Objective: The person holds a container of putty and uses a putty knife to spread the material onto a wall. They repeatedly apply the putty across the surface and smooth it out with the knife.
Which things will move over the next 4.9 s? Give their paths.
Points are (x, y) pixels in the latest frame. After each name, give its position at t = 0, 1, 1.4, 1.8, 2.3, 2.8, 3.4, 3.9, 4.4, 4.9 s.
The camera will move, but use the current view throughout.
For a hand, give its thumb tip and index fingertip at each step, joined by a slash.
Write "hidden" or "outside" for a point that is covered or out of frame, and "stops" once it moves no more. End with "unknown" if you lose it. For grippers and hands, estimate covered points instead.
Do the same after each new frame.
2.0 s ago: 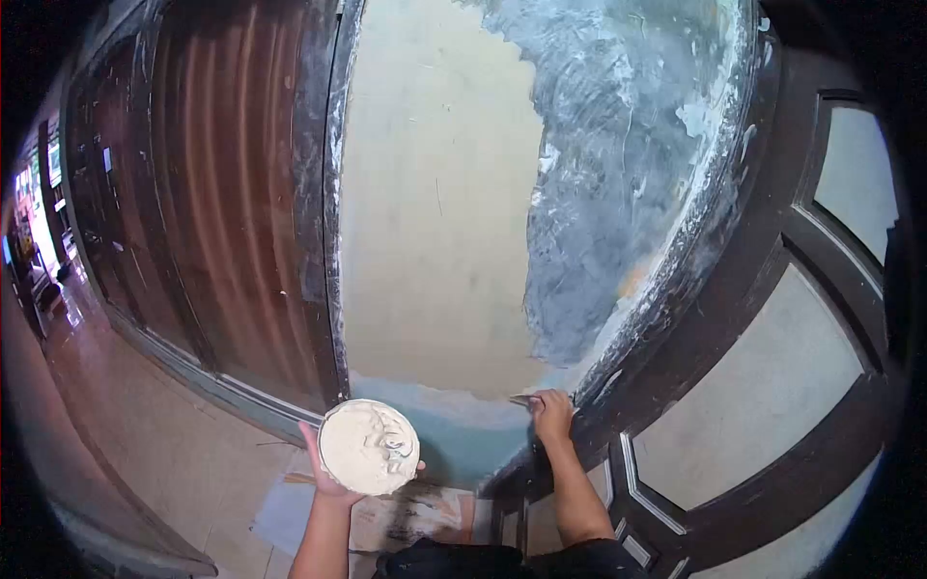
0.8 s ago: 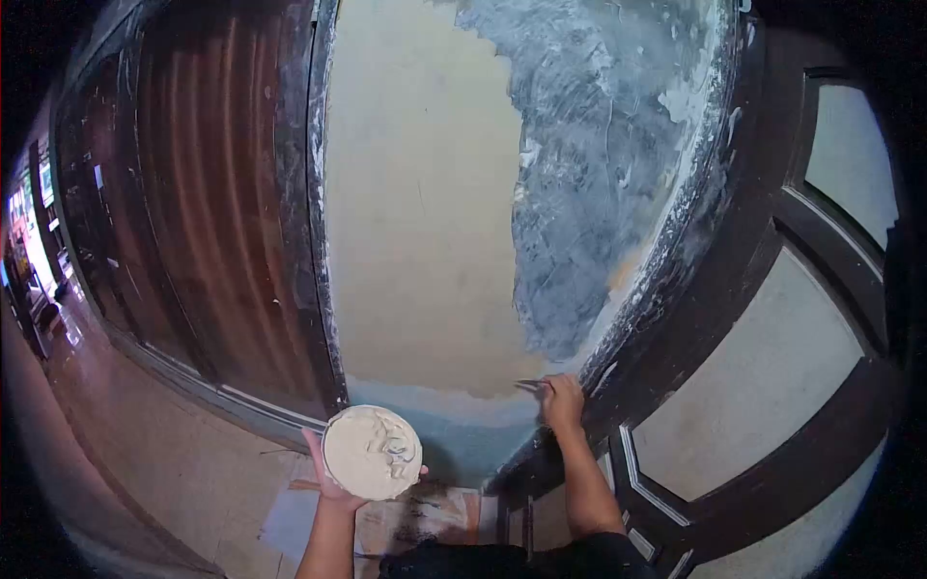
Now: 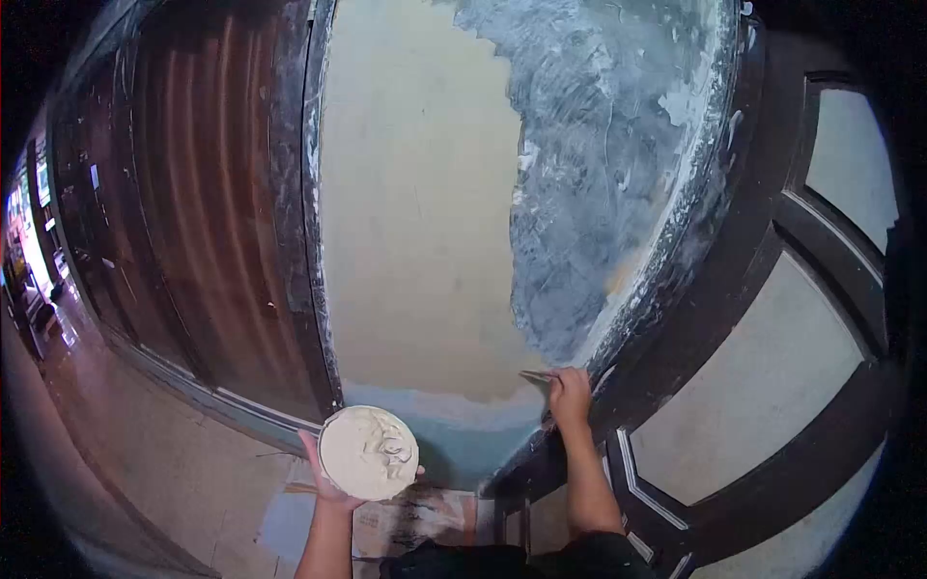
round container of cream putty: (368, 452) (373, 452) (405, 442) (421, 440) (381, 411) (373, 422) (355, 432) (370, 446) (384, 458) (366, 452)
red putty scraper: (540, 376) (530, 391) (521, 374) (485, 411) (462, 393) (446, 398) (428, 387) (421, 382) (403, 384) (531, 353)
left hand: (296, 430)/(375, 412) (301, 427)/(382, 409) (329, 410)/(419, 397) (357, 397)/(445, 397) (319, 369)/(403, 372) (312, 373)/(397, 381) (295, 377)/(384, 389) unknown
right hand: (551, 380)/(552, 376) (540, 393)/(538, 390) (536, 343)/(531, 341) (483, 386)/(472, 384) (486, 407)/(472, 396) (448, 443)/(429, 431) (439, 451)/(422, 429) (435, 442)/(412, 424) (414, 434)/(397, 414) (549, 354)/(548, 347)

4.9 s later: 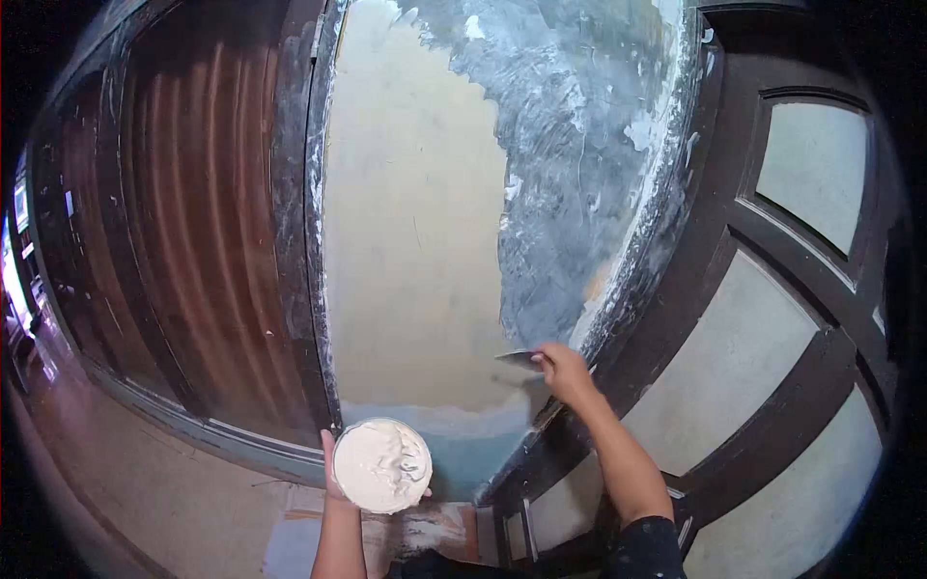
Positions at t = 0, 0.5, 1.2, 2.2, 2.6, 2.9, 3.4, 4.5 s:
round container of cream putty: (382, 465) (388, 458) (372, 446) (366, 450) (361, 455) (363, 459) (363, 459) (419, 427)
red putty scraper: (523, 359) (533, 349) (541, 340) (526, 366) (522, 373) (535, 360) (523, 381) (485, 369)
left hand: (319, 431)/(375, 424) (325, 448)/(386, 420) (306, 433)/(366, 404) (305, 437)/(360, 412) (297, 442)/(352, 416) (299, 447)/(349, 419) (299, 448)/(349, 420) (343, 399)/(432, 380)
right hand: (539, 358)/(537, 353) (545, 344)/(544, 342) (554, 338)/(558, 339) (538, 366)/(538, 364) (539, 367)/(536, 361) (549, 360)/(546, 356) (535, 378)/(534, 377) (506, 405)/(488, 394)

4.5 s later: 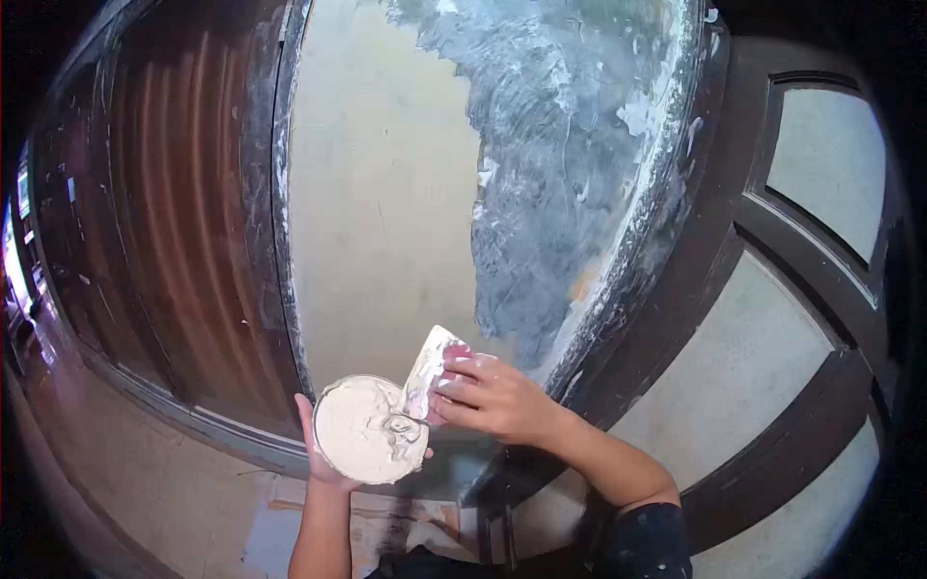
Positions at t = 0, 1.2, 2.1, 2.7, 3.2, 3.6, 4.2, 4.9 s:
red putty scraper: (439, 373) (507, 328) (502, 350) (516, 318) (504, 334) (499, 336) (501, 355) (529, 315)
left hand: (293, 394)/(386, 381) (299, 395)/(388, 388) (287, 401)/(369, 386) (286, 403)/(363, 387) (282, 406)/(361, 391) (290, 407)/(365, 390) (290, 414)/(368, 396) (297, 403)/(384, 390)
right hand: (462, 415)/(440, 401) (528, 330)/(527, 322) (519, 339)/(518, 333) (530, 321)/(531, 312) (522, 333)/(523, 326) (517, 335)/(516, 326) (519, 357)/(516, 350) (554, 322)/(552, 314)

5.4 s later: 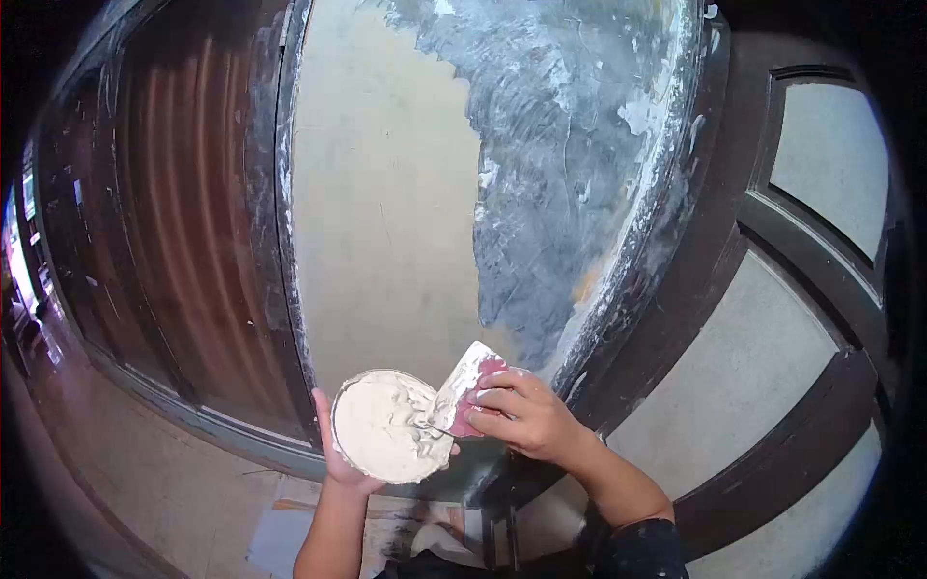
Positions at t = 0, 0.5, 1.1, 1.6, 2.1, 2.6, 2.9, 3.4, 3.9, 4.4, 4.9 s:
round container of cream putty: (391, 426) (408, 437) (412, 412) (388, 414) (366, 415) (356, 419) (356, 421) (349, 425) (343, 426) stops
red putty scraper: (468, 388) (470, 396) (469, 369) (510, 319) (508, 301) (505, 319) (520, 296) (498, 334) (499, 331) (510, 284) (506, 301)
left hand: (312, 388)/(412, 376) (327, 393)/(427, 383) (334, 374)/(429, 360) unknown
right hand: (485, 429)/(470, 416) (491, 429)/(475, 414) (502, 390)/(486, 376) (532, 320)/(527, 314) (522, 299)/(524, 292) (521, 312)/(522, 304) (536, 289)/(537, 283) (512, 327)/(515, 321) (512, 325)/(512, 319) (525, 284)/(526, 278) (525, 296)/(527, 291)

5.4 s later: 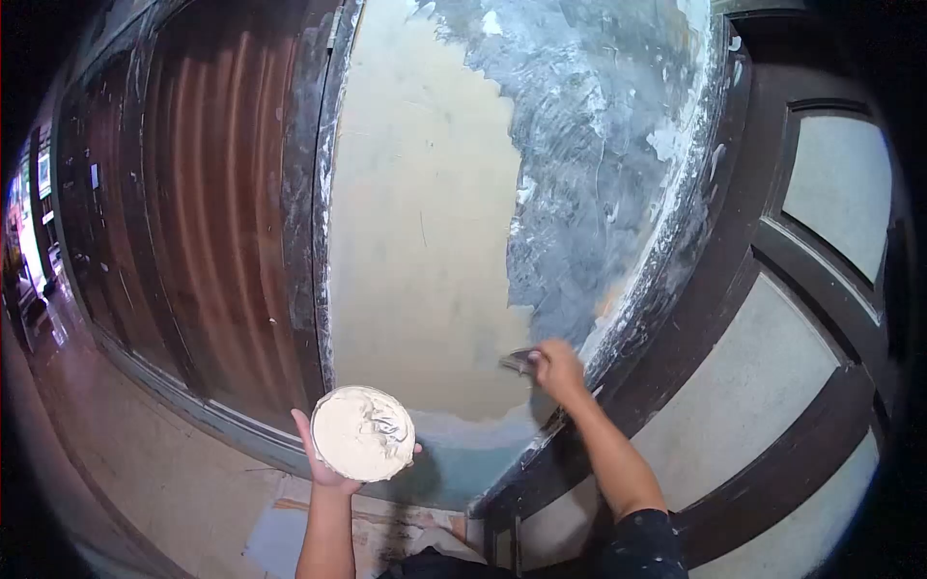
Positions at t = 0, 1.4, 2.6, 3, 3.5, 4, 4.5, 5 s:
round container of cream putty: (362, 433) (403, 418) (411, 428) (423, 418) (431, 413) (436, 409) (429, 411) (422, 413)
red putty scraper: (521, 360) (490, 389) (478, 373) (477, 367) (474, 363) (475, 369) (542, 298) (532, 287)
left hand: (291, 410)/(373, 392) (341, 381)/(419, 380) (356, 378)/(417, 381) (371, 370)/(431, 368) (385, 365)/(445, 370) (387, 366)/(450, 366) (374, 371)/(443, 368) (370, 376)/(435, 372)
right hand: (542, 347)/(542, 341) (510, 411)/(488, 397) (489, 419)/(467, 409) (494, 404)/(467, 398) (491, 395)/(467, 388) (499, 383)/(479, 373) (545, 294)/(557, 283) (533, 283)/(545, 271)

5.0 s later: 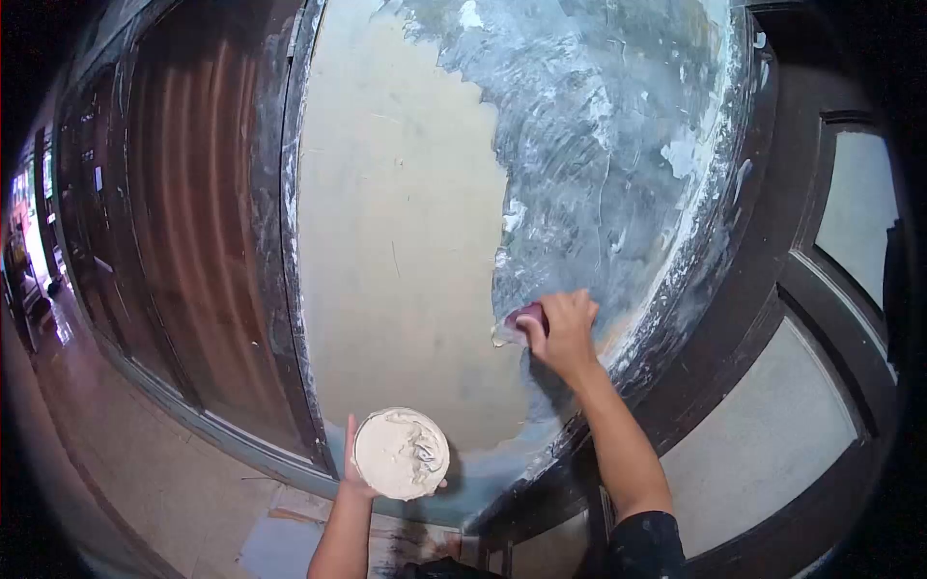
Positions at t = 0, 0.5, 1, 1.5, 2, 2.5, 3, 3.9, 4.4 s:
red putty scraper: (521, 324) (530, 316) (530, 305) (516, 336) (532, 297) (521, 321) (517, 359) (502, 335) (459, 430)
left hand: (348, 412)/(416, 411) (346, 415)/(413, 413) (345, 414)/(415, 415) (334, 416)/(398, 410) (337, 416)/(405, 413) (339, 418)/(407, 414) (327, 422)/(396, 414) (343, 433)/(408, 428) (354, 433)/(409, 428)
right hand: (523, 320)/(537, 307) (531, 309)/(545, 297) (528, 305)/(542, 293) (516, 332)/(529, 315) (526, 295)/(542, 282) (518, 315)/(538, 301) (515, 357)/(528, 344) (496, 336)/(511, 323) (447, 409)/(450, 398)

